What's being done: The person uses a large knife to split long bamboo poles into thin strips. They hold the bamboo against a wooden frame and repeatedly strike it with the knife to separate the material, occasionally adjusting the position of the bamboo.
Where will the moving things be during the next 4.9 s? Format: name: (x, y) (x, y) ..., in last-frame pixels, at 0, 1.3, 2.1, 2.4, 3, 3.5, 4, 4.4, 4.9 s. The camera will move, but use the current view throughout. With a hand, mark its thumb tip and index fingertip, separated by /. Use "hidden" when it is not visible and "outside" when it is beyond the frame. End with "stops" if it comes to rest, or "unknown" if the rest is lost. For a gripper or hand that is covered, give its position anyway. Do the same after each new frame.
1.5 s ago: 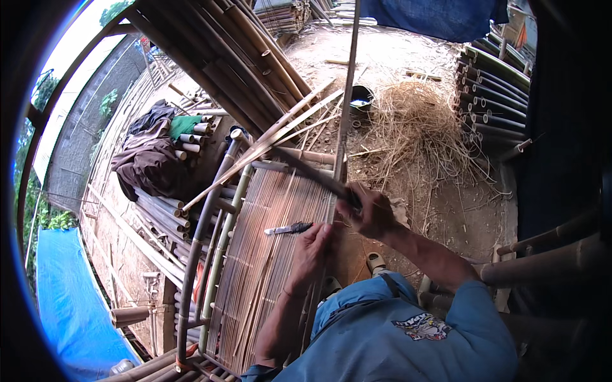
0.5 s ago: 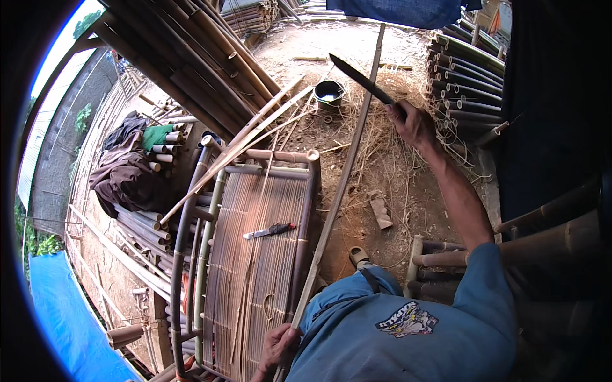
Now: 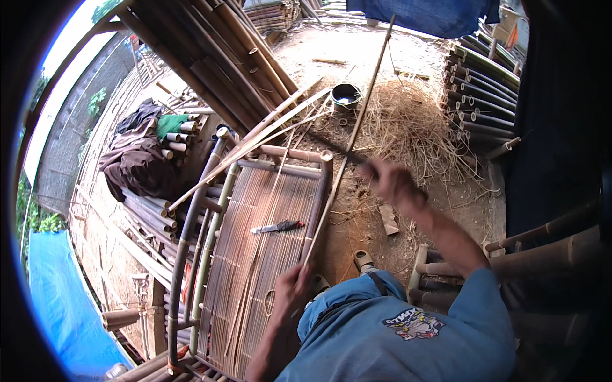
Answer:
large knife with wooden handle: (356, 159) (413, 129) (319, 232) (320, 228) (336, 198) (437, 87) (327, 201) (342, 184) (444, 97)
long thin bamboo strip: (335, 191) (353, 206) (310, 197) (315, 198) (322, 202) (334, 204) (320, 189) (328, 198) (364, 207)
left hand: (308, 267)/(313, 272) (295, 312)/(293, 309) (307, 244)/(310, 243) (310, 249)/(313, 251) (313, 260)/(314, 252) (275, 337)/(279, 340) (307, 246)/(315, 241) (314, 257)/(320, 250) (285, 340)/(293, 338)
right hand: (363, 168)/(373, 177) (409, 132)/(405, 147) (329, 236)/(343, 223) (331, 229)/(343, 216) (344, 198)/(356, 191) (440, 96)/(444, 112) (331, 219)/(345, 211) (348, 201)/(359, 199) (438, 97)/(443, 116)

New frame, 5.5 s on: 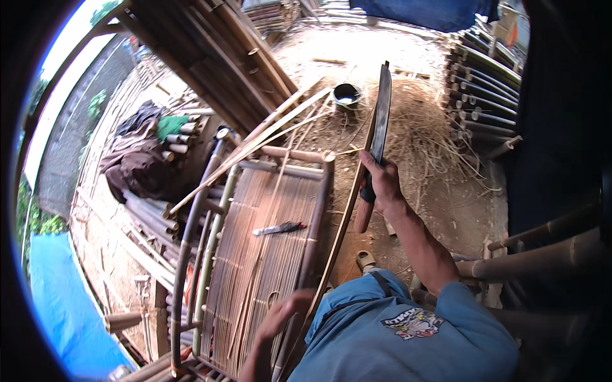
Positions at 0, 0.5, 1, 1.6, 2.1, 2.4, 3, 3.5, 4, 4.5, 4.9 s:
large knife with wooden handle: (377, 148) (332, 208) (337, 204) (352, 176) (322, 233) (350, 189) (388, 142) (346, 172) (347, 199) (367, 138) (394, 125)
long thin bamboo strip: (346, 218) (309, 217) (311, 239) (318, 238) (304, 239) (314, 249) (318, 260) (318, 265) (323, 263) (331, 261) (326, 265)
left hand: (291, 302)/(312, 296) (309, 235)/(314, 235) (314, 267)/(312, 258) (310, 289)/(312, 278) (299, 256)/(306, 249) (312, 269)/(318, 258) (309, 294)/(321, 289) (310, 277)/(326, 269) (312, 283)/(329, 278) (320, 290)/(337, 285) (312, 288)/(335, 285)
right hand: (363, 152)/(360, 164) (339, 223)/(352, 204) (348, 217)/(359, 205) (370, 166)/(373, 171) (331, 239)/(344, 228) (351, 200)/(359, 203) (386, 147)/(393, 165) (351, 186)/(363, 186) (355, 197)/(364, 191) (375, 148)/(379, 152) (395, 125)/(385, 146)

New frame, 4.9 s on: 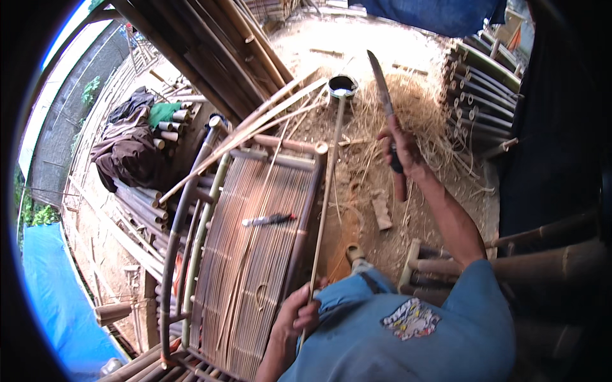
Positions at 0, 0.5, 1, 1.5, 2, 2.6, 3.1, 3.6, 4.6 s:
large knife with wooden handle: (390, 119) (310, 172) (315, 176) (330, 172) (349, 131) (378, 117) (377, 137) (317, 105) (256, 112)
long thin bamboo strip: (316, 263) (303, 265) (292, 266) (302, 270) (304, 278) (315, 287) (303, 307) (221, 267) (208, 244)
left hand: (301, 286)/(325, 282) (298, 271)/(312, 277) (291, 270)/(299, 285) (302, 270)/(307, 285) (303, 280)/(308, 296) (312, 297)/(317, 313) (314, 287)/(309, 287) (229, 237)/(228, 244) (202, 229)/(205, 251)
right hand: (391, 120)/(380, 141) (312, 189)/(329, 183) (319, 194)/(336, 192) (326, 193)/(337, 188) (349, 146)/(361, 155) (380, 133)/(384, 145) (368, 131)/(366, 141) (304, 107)/(310, 114) (244, 117)/(252, 119)

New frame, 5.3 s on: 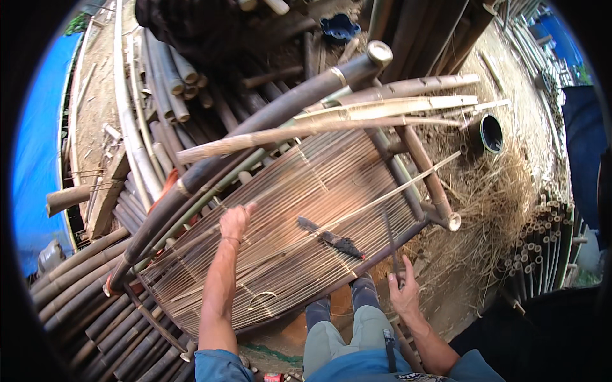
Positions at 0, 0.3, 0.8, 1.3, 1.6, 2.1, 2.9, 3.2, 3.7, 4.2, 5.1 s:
large knife with wooden handle: (394, 256) (359, 158) (355, 150) (357, 148) (358, 146) (363, 141) (306, 202) (309, 201) (313, 198) stops
long thin bamboo strip: (251, 203) (234, 175) (242, 176) (237, 176) (238, 181) (236, 185) (225, 201) stops
left hand: (255, 205)/(243, 214) (244, 178)/(232, 190) (246, 178)/(233, 191) (245, 176)/(232, 188) (244, 175)/(233, 185) (245, 194)/(230, 184) (194, 268)/(184, 269) (163, 266)/(154, 265) (158, 263)/(152, 263) (157, 264)/(156, 264) (164, 257)/(154, 258)
right hand: (393, 275)/(406, 255) (365, 179)/(364, 161) (353, 161)/(354, 146) (355, 158)/(356, 142) (360, 155)/(357, 140) (366, 153)/(364, 138) (290, 209)/(275, 202) (151, 208)/(152, 198) (149, 206)/(158, 199) (145, 215)/(150, 210) (144, 218)/(148, 212)

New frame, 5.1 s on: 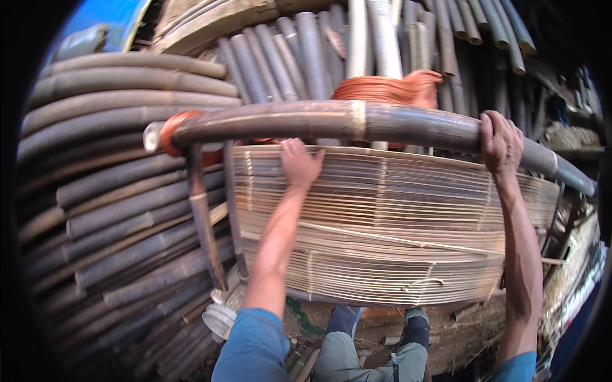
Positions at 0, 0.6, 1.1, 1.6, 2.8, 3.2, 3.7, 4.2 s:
large knife with wooden handle: (523, 224) (523, 224) (523, 224) (523, 224) (482, 353) (443, 372) (458, 371) (458, 359)
long thin bamboo strip: (416, 244) (416, 244) (480, 243) (510, 257) (481, 328) (446, 352) (455, 370) (457, 371)
left hand: (325, 154)/(300, 143) (440, 273)/(446, 257) (478, 255)/(473, 252) (462, 332)/(454, 331) outside outside outside outside
right hand: (481, 115)/(483, 113) (494, 240)/(499, 236) (495, 275)/(504, 265) (499, 282)/(506, 275) (473, 353)/(471, 353) (441, 375)/(436, 373) (460, 381)/(454, 376) (463, 371)/(454, 368)

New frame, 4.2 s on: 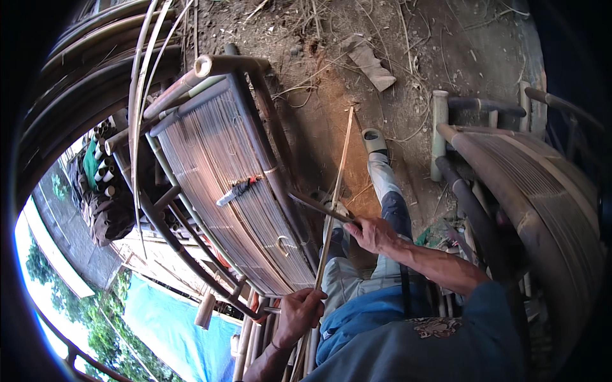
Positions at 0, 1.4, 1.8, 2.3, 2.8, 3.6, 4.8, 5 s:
large knife with wooden handle: (342, 218) (370, 189) (384, 183) (378, 161) (354, 152) (240, 267) (134, 336) (142, 320)
long thin bamboo strip: (323, 258) (322, 249) (322, 246) (330, 216) (331, 217) (238, 329) (196, 357) (184, 343)
left hand: (320, 292)/(327, 301) (312, 299)/(317, 307) (311, 299)/(317, 306) (330, 233)/(331, 233) (300, 295)/(304, 308) (253, 336)/(271, 334) (221, 337)/(230, 329) (205, 322)/(211, 315)
right hand: (345, 231)/(354, 228) (360, 200)/(362, 210) (377, 185)/(376, 189) (381, 175)/(384, 154) (369, 162)/(383, 154) (266, 283)/(290, 255) (132, 314)/(137, 297) (161, 317)/(155, 299)

